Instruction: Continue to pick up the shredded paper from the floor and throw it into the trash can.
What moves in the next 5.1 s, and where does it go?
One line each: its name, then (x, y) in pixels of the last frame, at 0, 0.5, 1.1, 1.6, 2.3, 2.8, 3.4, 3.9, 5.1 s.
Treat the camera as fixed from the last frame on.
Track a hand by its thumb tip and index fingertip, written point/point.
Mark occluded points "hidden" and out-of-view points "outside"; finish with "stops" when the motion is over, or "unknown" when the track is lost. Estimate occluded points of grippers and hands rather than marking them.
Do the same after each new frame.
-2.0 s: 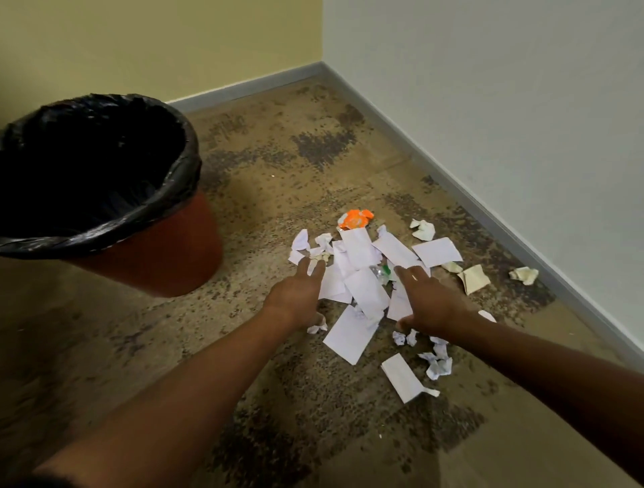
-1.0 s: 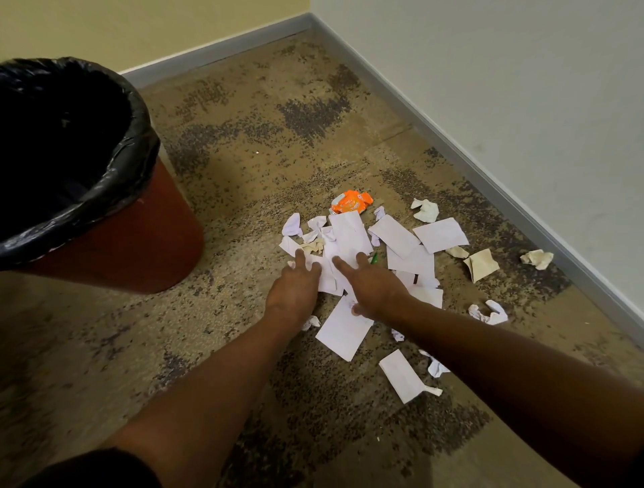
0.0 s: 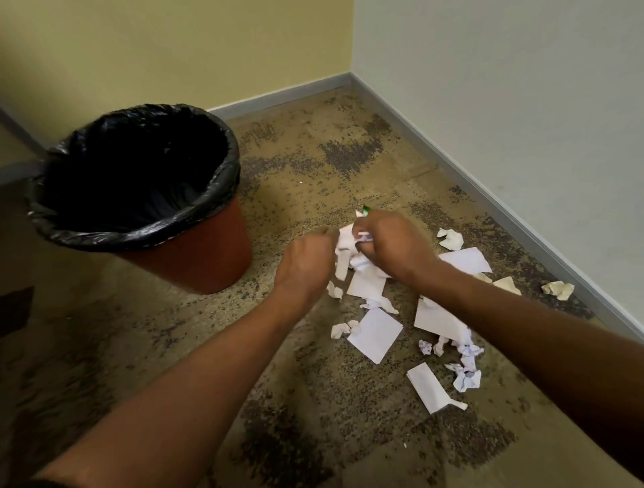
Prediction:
bunch of white paper with green wrapper: (351, 238) (199, 138) (134, 191) hidden hidden hidden hidden hidden hidden
bunch of white paper sheets: (366, 282) (366, 282) (366, 282) (366, 282) (366, 282) (366, 282) (371, 278) (370, 289) (197, 143)
left hand: (326, 246)/(334, 248) (154, 156)/(170, 152) (104, 202)/(112, 193) (152, 182)/(138, 148) (341, 323)/(344, 270) (359, 300)/(355, 277) (362, 289)/(348, 275) (367, 290)/(362, 278) (185, 151)/(170, 131)
right hand: (362, 244)/(362, 246) (206, 142)/(199, 135) (155, 211)/(127, 162) (175, 170)/(157, 140) (405, 292)/(399, 261) (392, 291)/(395, 244) (378, 306)/(370, 248) (377, 302)/(368, 270) (210, 157)/(205, 139)

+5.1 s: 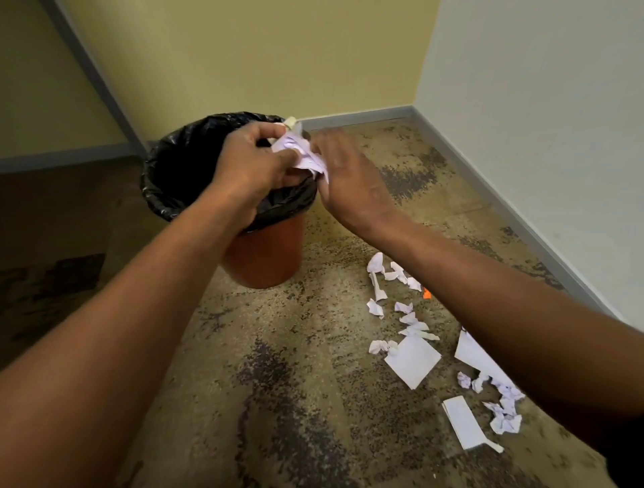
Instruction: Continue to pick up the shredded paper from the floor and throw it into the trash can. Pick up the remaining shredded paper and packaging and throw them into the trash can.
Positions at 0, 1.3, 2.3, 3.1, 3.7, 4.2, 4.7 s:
white paper slip with crumpled scraps: (482, 360) (482, 360) (482, 360) (476, 373) (465, 386) (459, 380) (453, 377)
left hand: (292, 156)/(285, 138) (397, 302)/(401, 252) (465, 422)/(466, 340) (466, 388)/(464, 348) (450, 390)/(458, 375) (417, 349)/(434, 312) (420, 338)/(428, 333)
right hand: (311, 165)/(309, 149) (455, 284)/(455, 271) (493, 431)/(525, 369) (488, 391)/(492, 367) (477, 401)/(474, 373) (482, 383)/(474, 376) (468, 377)/(463, 372)

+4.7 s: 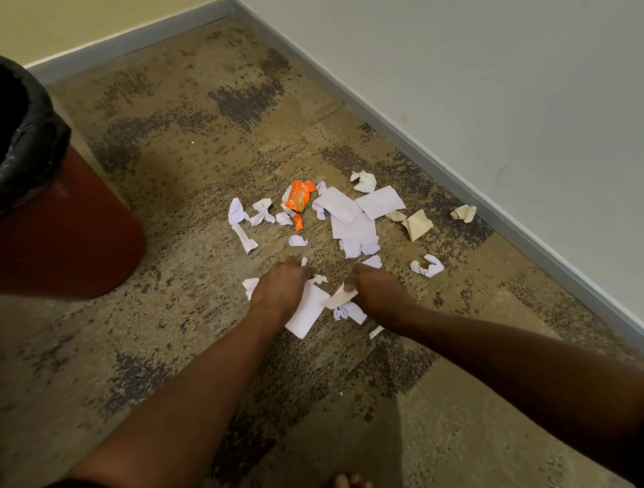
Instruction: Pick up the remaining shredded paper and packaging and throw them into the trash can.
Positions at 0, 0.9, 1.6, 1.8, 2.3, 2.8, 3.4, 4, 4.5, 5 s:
white paper slip with crumpled scraps: (342, 296) (162, 168) outside hidden hidden hidden hidden hidden hidden hidden
square white paper bundled with scraps: (307, 310) (307, 310) (307, 310) (307, 310) (307, 310) (307, 310) (308, 300) (300, 305) (285, 296) (163, 213)
left hand: (297, 276)/(307, 266) (79, 171)/(100, 165) outside outside (156, 264)/(148, 217) (264, 346)/(254, 283) (301, 336)/(282, 288) (296, 321)/(284, 283) (283, 284)/(275, 273) (155, 216)/(136, 195)
right hand: (349, 294)/(345, 290) (164, 178)/(146, 173) outside outside (174, 203)/(165, 174) (385, 353)/(356, 281) (343, 316)/(318, 262) (315, 315)/(300, 283) (282, 292)/(283, 287) (170, 219)/(173, 219)

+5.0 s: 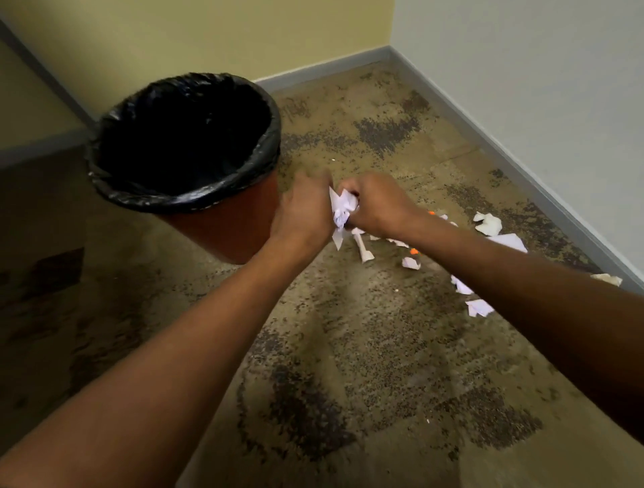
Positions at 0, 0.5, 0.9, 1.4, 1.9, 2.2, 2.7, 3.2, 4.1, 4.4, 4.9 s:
square white paper bundled with scraps: (342, 211) (221, 126) (205, 162) hidden hidden hidden hidden hidden hidden hidden hidden
small crumpled paper scrap: hidden hidden (221, 200) (248, 347) (248, 347) hidden hidden hidden hidden hidden hidden
bunch of twisted white paper strips: (362, 244) (362, 244) (362, 244) (362, 244) (362, 244) (362, 244) (362, 234) (358, 249) (289, 177) (213, 116) hidden
left hand: (334, 213)/(326, 194) (200, 115)/(189, 107) (191, 167)/(170, 126) (193, 154)/(187, 116) (277, 314)/(280, 288) (263, 347)/(269, 311) (261, 335)/(257, 314) (256, 328)/(269, 320) (286, 191)/(279, 151) (210, 138)/(211, 105) (201, 157)/(208, 116)
right hand: (343, 217)/(350, 218) (226, 127)/(219, 122) (218, 164)/(203, 120) (223, 151)/(209, 119) (345, 215)/(340, 204) (374, 271)/(370, 230) (363, 275)/(354, 223) (356, 254)/(359, 254) (277, 185)/(275, 178) (211, 129)/(214, 123) (227, 144)/(219, 119)

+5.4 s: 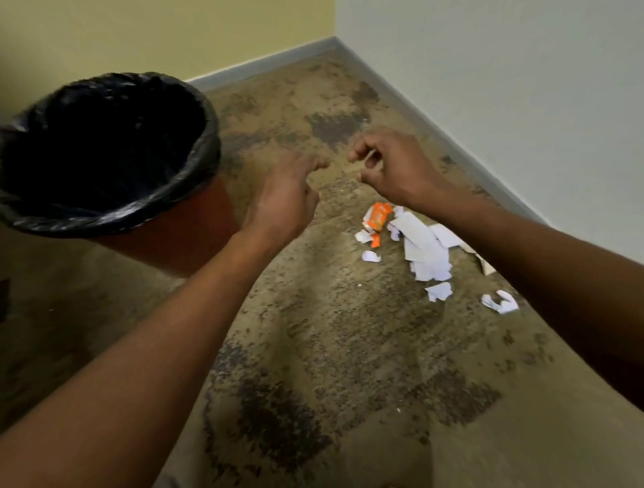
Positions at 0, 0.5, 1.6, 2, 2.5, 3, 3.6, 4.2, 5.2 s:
bunch of overlapping white paper slips: (424, 247) (424, 247) (418, 253) (416, 257) (401, 239) (282, 109) (109, 144) hidden hidden
left hand: (309, 193)/(323, 165) (411, 281)/(420, 236) (397, 264)/(417, 230) (398, 262)/(406, 250) (375, 236)/(385, 237) (243, 104)/(250, 119) (59, 150)/(60, 135) (157, 109)/(165, 92) (358, 265)/(382, 208)
right hand: (364, 180)/(355, 163) (506, 267)/(513, 232) (420, 287)/(427, 236) (423, 268)/(420, 257) (411, 235)/(407, 241) (292, 113)/(290, 113) (139, 144)/(130, 134) (216, 114)/(208, 105) (435, 322)/(434, 266)

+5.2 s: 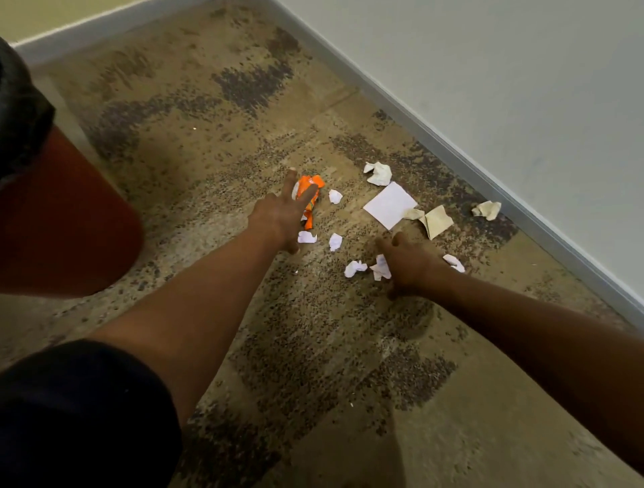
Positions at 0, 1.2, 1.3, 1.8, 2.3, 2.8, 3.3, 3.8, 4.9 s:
orange wrapper with paper scraps: (308, 194) (318, 229) (319, 232) (309, 243) (190, 118) outside hidden hidden hidden
left hand: (294, 250)/(312, 180) (315, 264)/(307, 238) (315, 263)/(309, 240) (314, 258)/(304, 248) (173, 133)/(164, 129) outside outside (47, 94)/(78, 79) (369, 252)/(394, 210)
right hand: (385, 301)/(379, 238) (335, 261)/(328, 206) (335, 266)/(326, 216) (313, 271)/(311, 246) (175, 158)/(164, 129) outside outside (98, 97)/(86, 72) (443, 271)/(442, 207)

